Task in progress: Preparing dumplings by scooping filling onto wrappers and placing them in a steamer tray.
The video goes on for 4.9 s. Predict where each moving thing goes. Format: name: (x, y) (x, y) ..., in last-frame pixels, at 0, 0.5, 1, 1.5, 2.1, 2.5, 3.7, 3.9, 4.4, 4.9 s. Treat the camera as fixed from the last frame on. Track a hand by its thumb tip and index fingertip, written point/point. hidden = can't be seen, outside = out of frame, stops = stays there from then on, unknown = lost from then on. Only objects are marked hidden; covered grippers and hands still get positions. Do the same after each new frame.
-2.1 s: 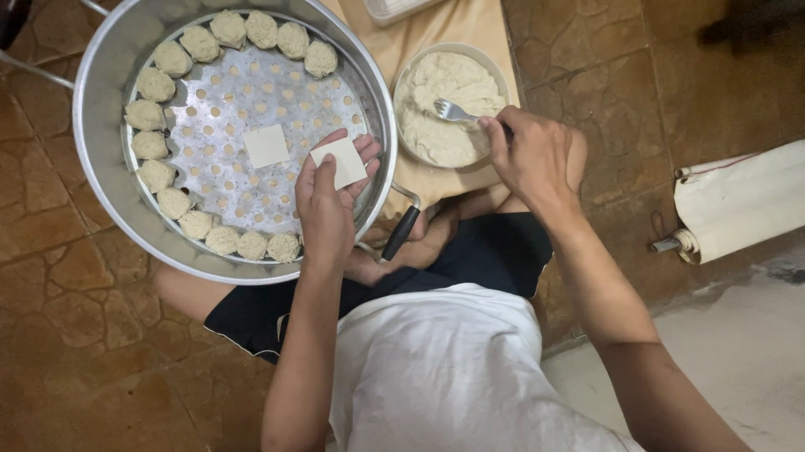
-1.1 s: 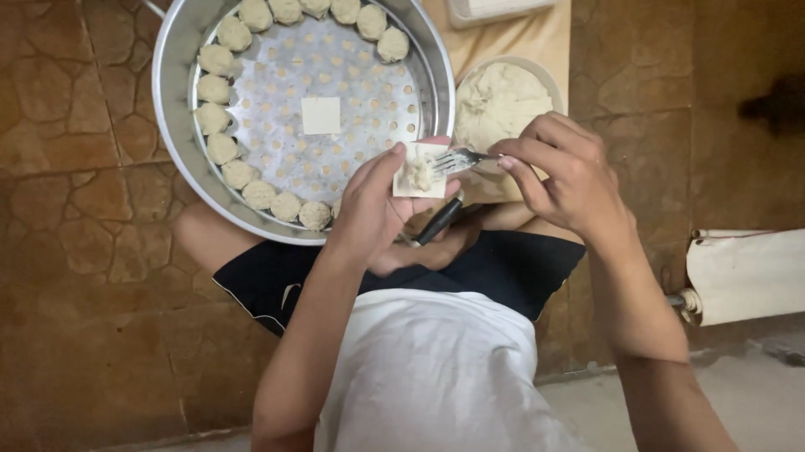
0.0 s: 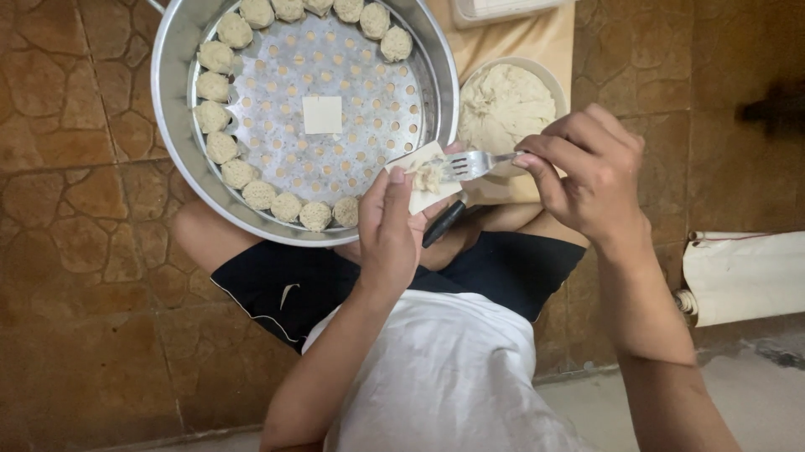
metal fork: (488, 161) (491, 175) (499, 170) (502, 168) (495, 176) (497, 178) (495, 188) (497, 185) (502, 182) (503, 166)
left hand: (405, 166)/(425, 141) (406, 179)/(431, 139) (412, 182)/(441, 149) (422, 192)/(439, 207) (414, 196)/(443, 185) (413, 204)/(440, 214) (410, 186)/(421, 213) (412, 182)/(417, 220) (418, 192)/(433, 200) (416, 195)/(434, 177)
right hand: (514, 150)/(520, 148) (535, 156)/(518, 155) (525, 156)/(522, 147) (536, 165)/(546, 170) (526, 189)/(510, 158) (525, 171)/(520, 162) (525, 167)/(537, 177) (531, 158)/(537, 171) (531, 164)/(540, 165) (530, 159)/(551, 174)

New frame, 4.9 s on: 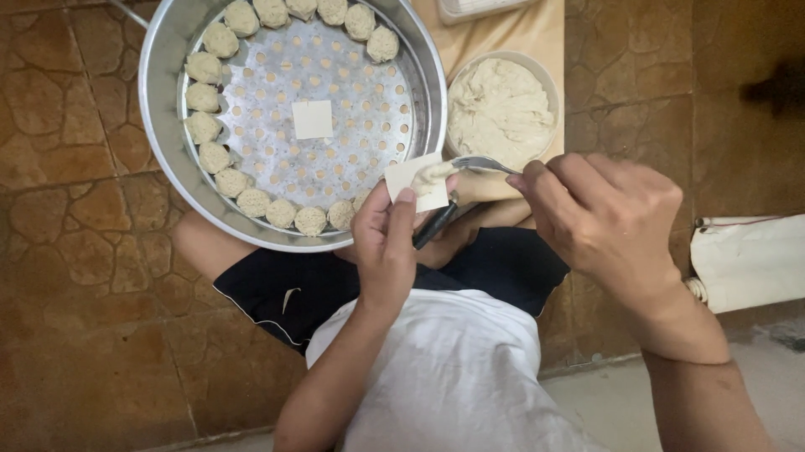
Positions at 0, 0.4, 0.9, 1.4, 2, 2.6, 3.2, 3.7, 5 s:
metal fork: (494, 164) (489, 166) (497, 178) (501, 187) (505, 176) (503, 170) (495, 170) (500, 190) (511, 170)
left hand: (408, 198)/(426, 179) (401, 188)/(431, 190) (406, 189)/(424, 212) (412, 195)/(428, 170) (417, 202)/(443, 193) (410, 187)/(434, 192) (396, 183)/(422, 192) (401, 183)/(429, 191) (417, 190)/(443, 192)
right hand: (521, 156)/(542, 171) (547, 178)/(504, 144) (529, 164)/(522, 146) (536, 163)/(529, 162) (529, 161)/(540, 158) (545, 167)/(543, 173) (548, 181)/(509, 147) (540, 164)/(536, 166) (537, 161)/(548, 172)

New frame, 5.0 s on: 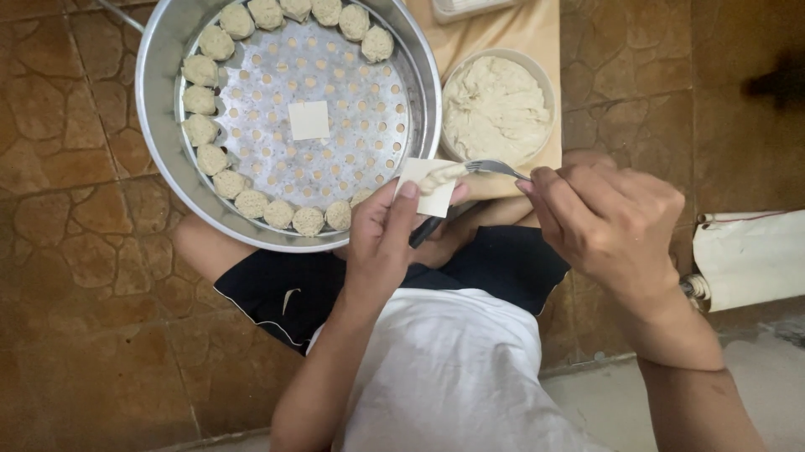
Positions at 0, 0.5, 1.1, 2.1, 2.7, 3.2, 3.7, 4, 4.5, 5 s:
metal fork: (508, 171) (495, 178) (505, 193) (514, 169) (515, 187) (512, 198) (520, 176) (512, 173) (521, 189) (518, 202)
square dumpling wrapper: (428, 187) (409, 177) (423, 182) (435, 183) (427, 187) (430, 184) (433, 188) (430, 186) (430, 191) (427, 194)
left hand: (413, 191)/(439, 193) (391, 186)/(415, 161) (415, 208)/(429, 172) (415, 189)/(446, 188) (419, 200)/(436, 173) (419, 189)/(446, 208) (421, 206)/(441, 214) (413, 183)/(449, 181) (414, 197)/(438, 186) (421, 198)/(448, 182)
right hand: (534, 161)/(544, 172) (538, 177)/(508, 155) (548, 160)/(537, 167) (550, 163)/(539, 160) (547, 171)/(547, 159) (553, 173)/(541, 175) (553, 158)/(547, 153) (567, 176)/(533, 163) (547, 175)/(548, 162) (560, 175)/(536, 175)

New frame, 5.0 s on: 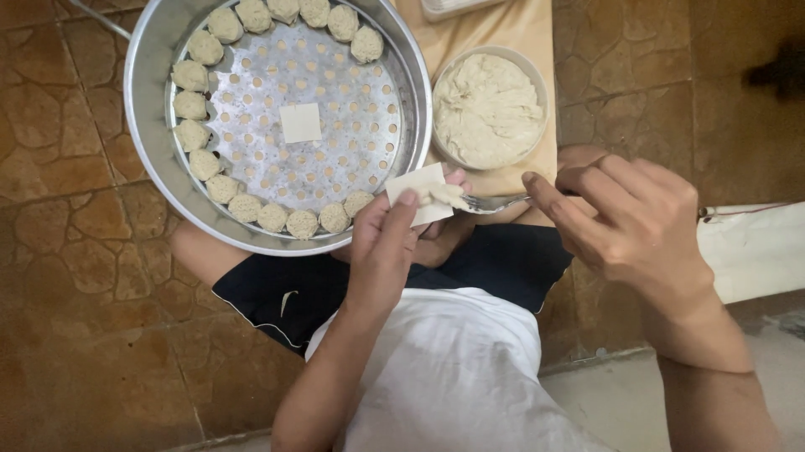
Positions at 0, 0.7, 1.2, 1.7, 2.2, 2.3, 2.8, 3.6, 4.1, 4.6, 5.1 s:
metal fork: (511, 201) (515, 177) (515, 184) (514, 201) (516, 196) (516, 192) (524, 178) (513, 184) (512, 202) (521, 191) (523, 175)
square dumpling wrapper: (419, 195) (427, 193) (422, 185) (424, 194) (418, 189) (417, 187) (433, 195) (417, 185) (419, 188) (422, 190) (434, 188)
left hand: (412, 198)/(440, 182) (420, 204)/(445, 204) (407, 197)/(440, 182) (410, 198)/(437, 207) (397, 196)/(433, 181) (395, 193)/(432, 174) (423, 208)/(450, 215) (401, 196)/(427, 170) (403, 194)/(431, 199) (412, 209)/(433, 203) (421, 191)/(448, 196)
right hand: (553, 172)/(528, 173) (573, 174)/(540, 160) (572, 188)/(534, 163) (584, 180)/(539, 166) (571, 180)/(530, 169) (572, 181)/(528, 165) (562, 163)/(568, 173) (570, 186)/(533, 159) (578, 182)/(534, 169) (573, 171)/(548, 158) (576, 162)/(560, 165)

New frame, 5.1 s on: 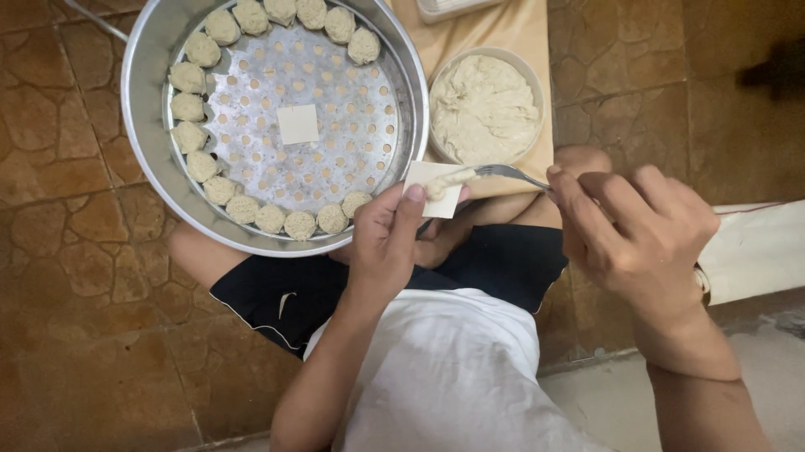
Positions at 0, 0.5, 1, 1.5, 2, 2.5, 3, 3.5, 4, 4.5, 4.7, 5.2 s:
metal fork: (522, 177) (516, 194) (559, 131) (509, 82) (497, 90) (506, 97) (518, 101) (539, 96) (504, 84) (497, 93) (497, 95) (509, 94)
square dumpling wrapper: (433, 190) (418, 183) (380, 168) stops
left hand: (420, 193)/(447, 198) (397, 186)/(427, 168) (366, 172)/(386, 159) (373, 167)/(395, 167) (371, 169)/(391, 165) (371, 167)/(391, 160) (370, 166)/(392, 156) (370, 166)/(392, 156) (372, 166)/(394, 161) (370, 165)/(392, 161) (371, 165)/(391, 156) (369, 162)/(391, 152)
right hand: (574, 164)/(559, 167) (560, 180)/(542, 166) (599, 136)/(604, 150) (543, 92)/(544, 95) (527, 79)/(546, 96) (528, 93)/(542, 102) (541, 95)/(554, 98) (568, 92)/(572, 87) (534, 81)/(541, 92) (519, 89)/(527, 88) (520, 89)/(530, 94) (531, 94)/(537, 104)

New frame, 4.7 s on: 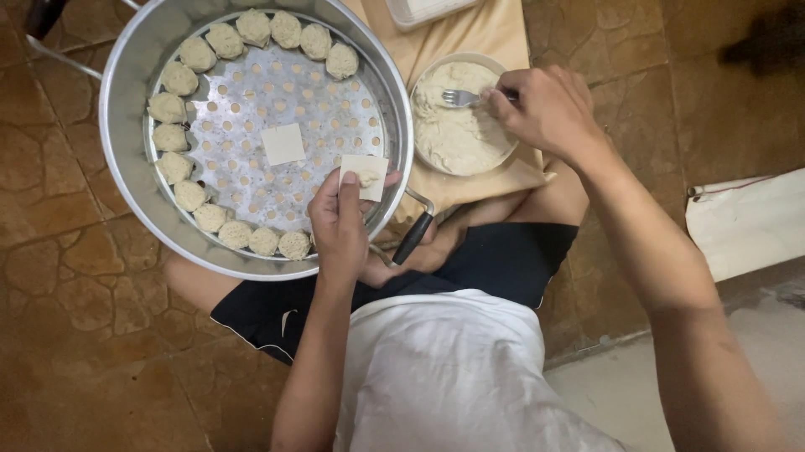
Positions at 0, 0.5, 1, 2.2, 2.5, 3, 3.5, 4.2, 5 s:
metal fork: (473, 99) (484, 97) (503, 97) (463, 150) (459, 146) (460, 142) (462, 146) (475, 147) (482, 158)
square dumpling wrapper: (364, 177) (361, 176) (359, 172) (387, 178) (377, 177) (377, 175) (377, 175) (375, 174) (404, 179)
left hand: (353, 178)/(373, 167) (351, 176)/(373, 163) (349, 172)/(369, 160) (370, 182)/(399, 180) (361, 182)/(391, 168) (358, 181)/(371, 142) (364, 180)/(377, 138) (362, 183)/(380, 145) (386, 205)/(400, 149)
right hand: (494, 92)/(505, 95) (506, 95)/(512, 105) (523, 96)/(532, 100) (485, 147)/(492, 155) (483, 142)/(490, 151) (487, 133)/(497, 149) (488, 143)/(498, 142) (502, 131)/(519, 144) (503, 133)/(510, 129)

